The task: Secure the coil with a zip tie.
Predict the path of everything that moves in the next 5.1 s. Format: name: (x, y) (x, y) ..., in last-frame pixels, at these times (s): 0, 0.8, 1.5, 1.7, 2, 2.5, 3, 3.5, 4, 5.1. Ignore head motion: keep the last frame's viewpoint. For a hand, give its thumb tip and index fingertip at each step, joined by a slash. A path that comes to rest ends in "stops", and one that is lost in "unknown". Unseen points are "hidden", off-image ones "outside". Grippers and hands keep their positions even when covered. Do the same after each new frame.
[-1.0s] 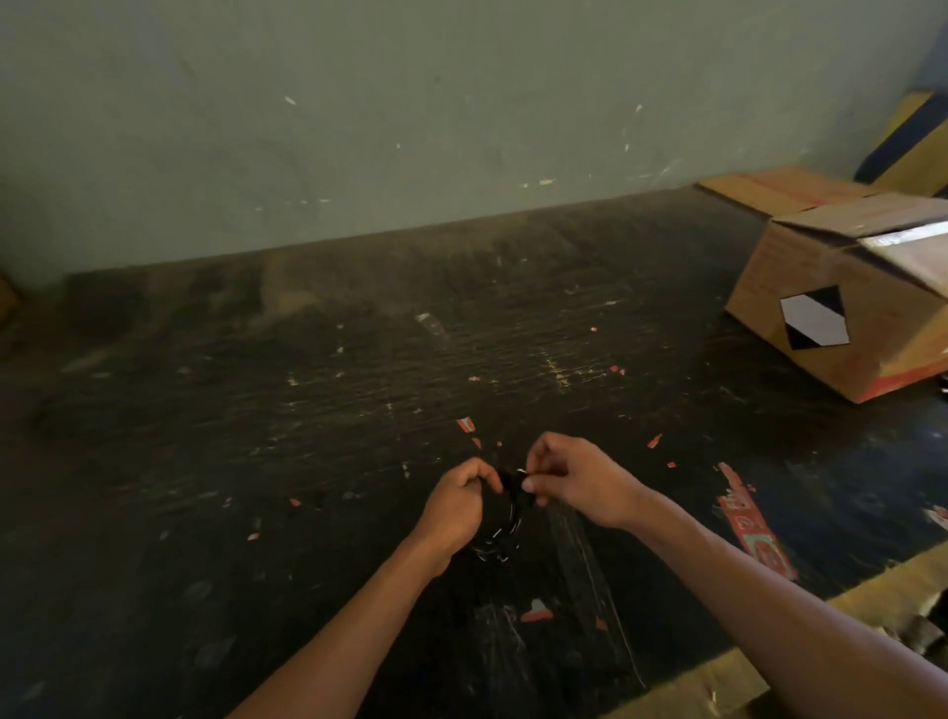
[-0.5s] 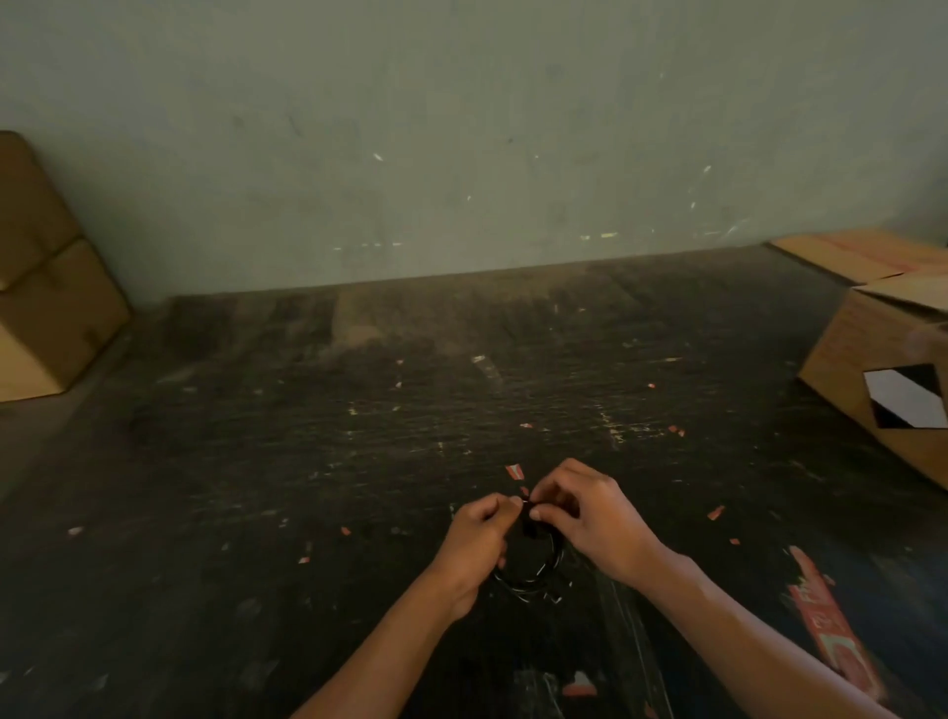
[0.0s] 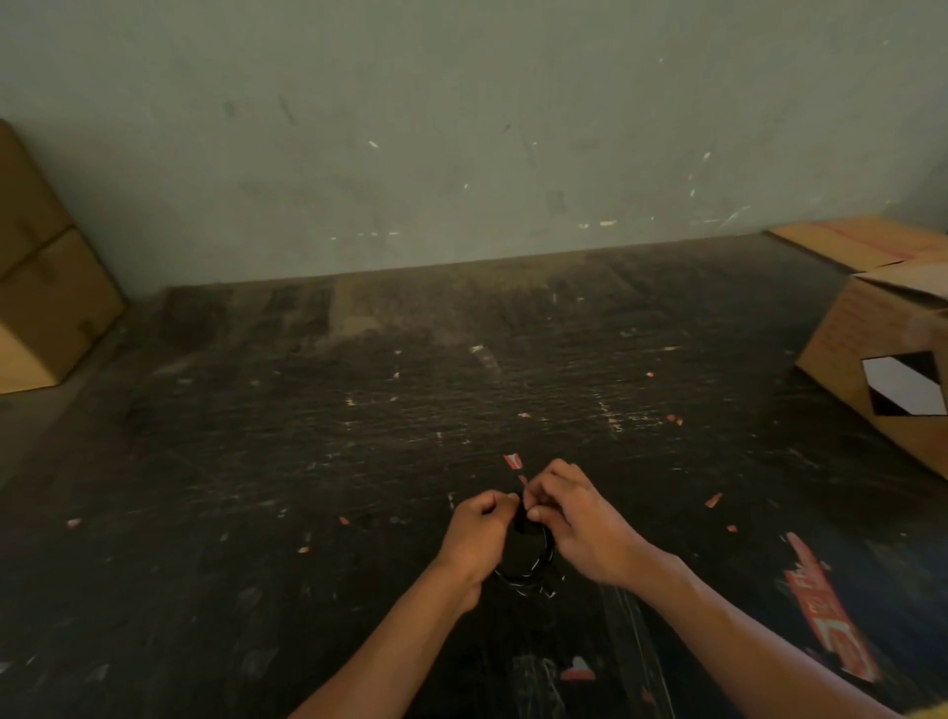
coiled black cable: (524, 551) (503, 483) (496, 490) (498, 492) (498, 495) (516, 514) (520, 518) (515, 563) (515, 570) (499, 524)
left hand: (515, 497)/(535, 505) (493, 468)/(503, 480) (484, 468)/(494, 479) (485, 468)/(495, 480) (474, 477)/(473, 447) (503, 496)/(512, 479) (504, 499)/(498, 474) (502, 527)/(513, 522) (516, 535)/(522, 530) (481, 505)/(474, 478)
right hand: (533, 512)/(523, 509) (498, 507)/(489, 510) (508, 498)/(513, 516) (507, 516)/(500, 507) (525, 509)/(515, 512) (509, 516)/(506, 521) (524, 515)/(508, 503) (529, 525)/(520, 513) (523, 529)/(510, 517) (533, 488)/(527, 484)

